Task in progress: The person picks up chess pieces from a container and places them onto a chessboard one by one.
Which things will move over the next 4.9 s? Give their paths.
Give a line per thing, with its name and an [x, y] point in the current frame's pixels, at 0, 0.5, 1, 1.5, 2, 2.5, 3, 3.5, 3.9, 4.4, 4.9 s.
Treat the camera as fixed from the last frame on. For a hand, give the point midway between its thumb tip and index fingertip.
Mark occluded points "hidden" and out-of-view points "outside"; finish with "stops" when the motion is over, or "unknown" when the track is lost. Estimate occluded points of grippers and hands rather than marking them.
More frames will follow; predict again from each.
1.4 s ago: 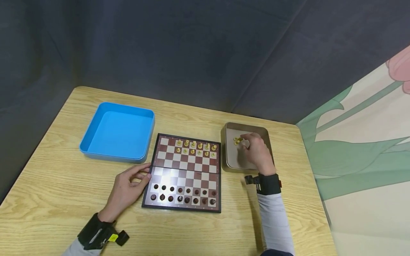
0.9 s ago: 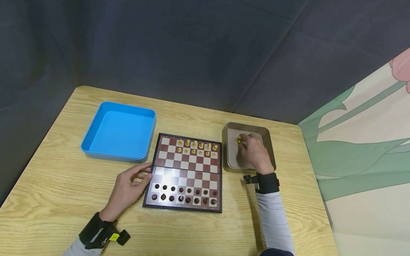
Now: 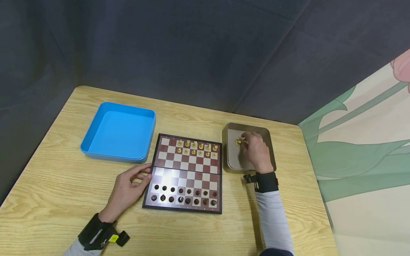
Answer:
gold chess knight: [243, 140] [245, 142] [244, 141] [244, 142] [243, 136] [231, 132] [209, 131] [187, 134] [177, 137] [173, 141] [172, 142]
right hand: [247, 142] [247, 142] [248, 142] [248, 142] [249, 136] [236, 131] [213, 130] [192, 132] [182, 136] [177, 140] [176, 141]

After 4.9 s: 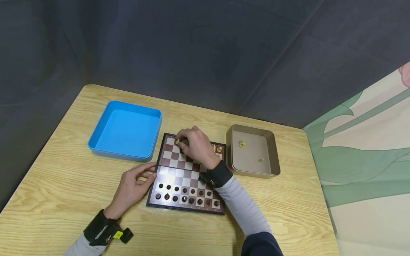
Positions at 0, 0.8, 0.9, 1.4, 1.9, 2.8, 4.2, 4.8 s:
gold chess pawn: [261, 160] [261, 160] [261, 160] [261, 160] [261, 159] [262, 158] [257, 154] [236, 141]
right hand: [181, 141] [193, 136] [197, 136] [226, 139] [248, 146] [265, 158] [263, 154] [241, 141]

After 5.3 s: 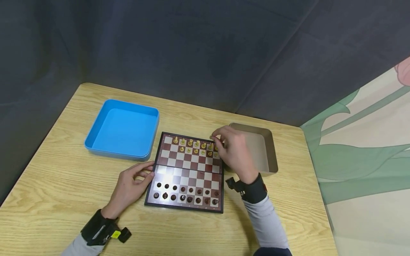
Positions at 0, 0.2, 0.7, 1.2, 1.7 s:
gold chess pawn: [211, 138] [205, 137] [191, 138] [179, 142] [175, 146]
right hand: [218, 137] [210, 137] [195, 138] [183, 141] [180, 145]

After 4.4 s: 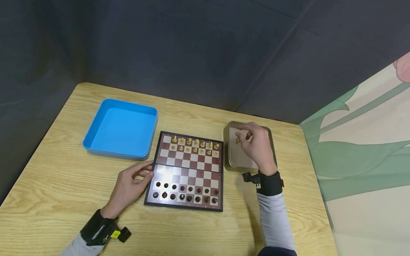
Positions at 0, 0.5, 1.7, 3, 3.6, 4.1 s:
gold chess rook: [238, 142] [238, 142] [240, 143] [226, 128] [194, 125] [177, 127]
right hand: [240, 129] [247, 137] [246, 143] [232, 128] [200, 125] [183, 127]

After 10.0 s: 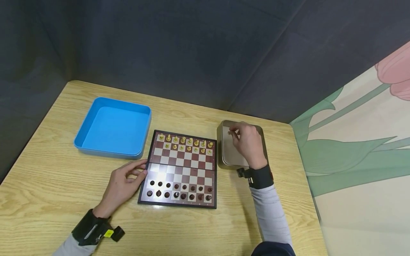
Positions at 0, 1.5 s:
gold chess pawn: [229, 132] [175, 134]
right hand: [236, 131] [180, 132]

